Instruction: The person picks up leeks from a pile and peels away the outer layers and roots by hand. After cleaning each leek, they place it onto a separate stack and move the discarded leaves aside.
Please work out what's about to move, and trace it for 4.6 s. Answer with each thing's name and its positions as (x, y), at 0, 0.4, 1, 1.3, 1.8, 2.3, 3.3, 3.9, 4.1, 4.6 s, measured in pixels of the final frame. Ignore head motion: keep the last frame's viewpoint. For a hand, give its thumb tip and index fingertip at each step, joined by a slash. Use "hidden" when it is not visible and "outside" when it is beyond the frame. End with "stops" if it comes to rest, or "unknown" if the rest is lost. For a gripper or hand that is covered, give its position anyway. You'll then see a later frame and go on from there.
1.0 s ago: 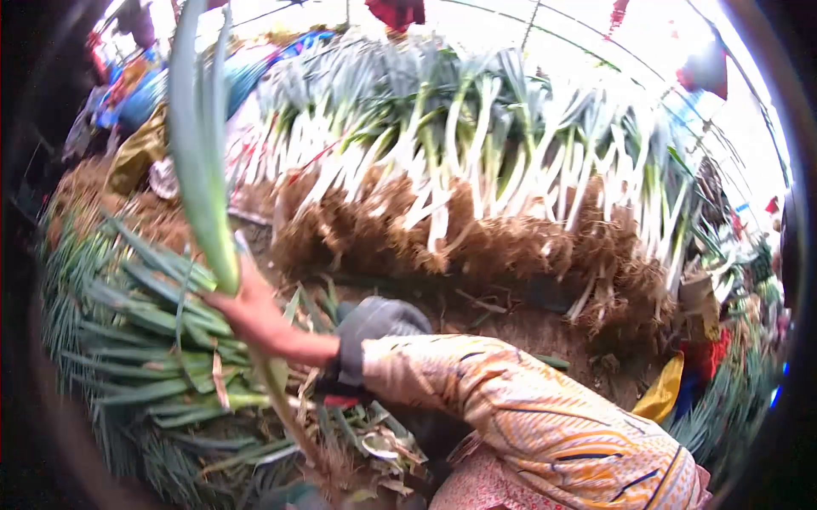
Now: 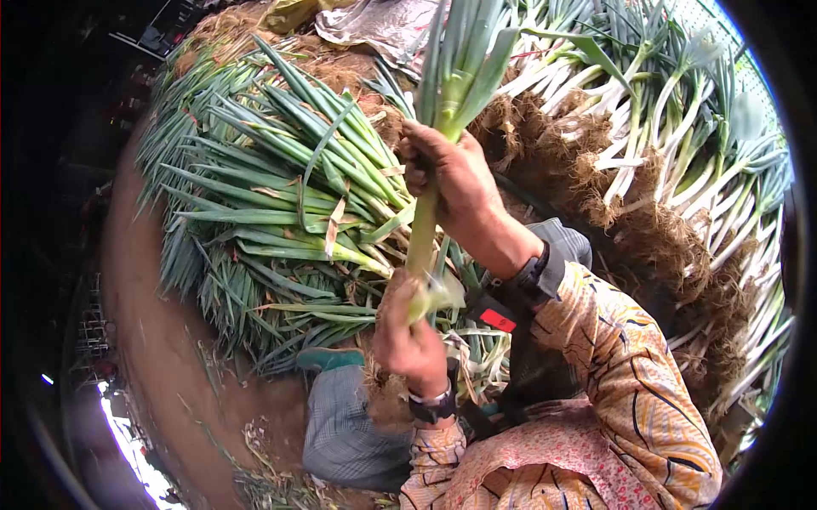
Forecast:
leek with white stalk and roots: (430, 191) (435, 223) (410, 236) (385, 181) (522, 189) (740, 115) hidden hidden hidden hidden
thick leek with broad green leaves: (325, 250) (325, 250) (325, 250) (325, 250) (325, 250) (325, 250) (318, 269) (358, 242) (409, 195) (367, 237)
pale outer leek layer: (434, 296) (295, 490) hidden hidden hidden hidden hidden hidden hidden hidden
yellow-tipped leek leaf: hidden hidden hidden hidden hidden hidden hidden (302, 323) (336, 363) hidden
broad green leek leaf: hidden hidden hidden hidden hidden hidden hidden (303, 257) (358, 195) (341, 235)
left hand: (403, 308)/(397, 289) (307, 486)/(312, 482) (411, 383)/(371, 359) (440, 369)/(420, 357) (513, 370)/(513, 354) (433, 367)/(430, 357) (349, 274)/(352, 272) (383, 302)/(358, 284) (371, 351)/(369, 347) (383, 274)/(382, 252)
right hand: (412, 121)/(414, 131) (425, 113)/(425, 122) (393, 130)/(392, 151) (386, 157)/(383, 171) (714, 300)/(661, 266) unknown

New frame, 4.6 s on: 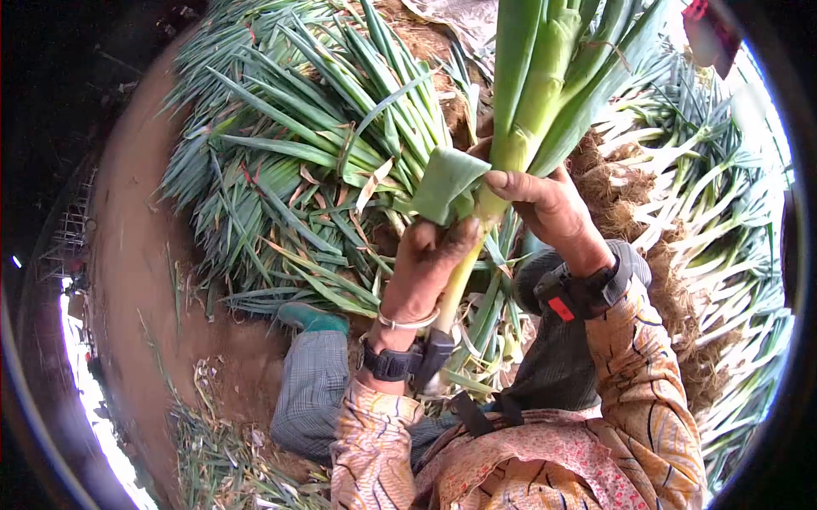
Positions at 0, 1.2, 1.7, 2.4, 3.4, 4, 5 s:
thick leek with broad green leaves: (495, 194) (516, 190) (550, 174) (501, 228) (548, 191) (558, 161) (524, 178)
long pale green leek strip: hidden hidden hidden hidden (333, 408) (352, 412) (365, 394)
left hand: (484, 238)/(475, 217) (497, 261)/(492, 256) (272, 410)/(280, 403) (515, 287)/(513, 268) (341, 406)/(342, 360) (301, 444)/(305, 419) (317, 450)/(319, 433)
right hand: (494, 177)/(483, 133) (504, 141)/(496, 127) (573, 102)/(570, 97) (501, 171)/(471, 149) (612, 98)/(581, 80) (608, 86)/(591, 84) (556, 81)/(553, 94)

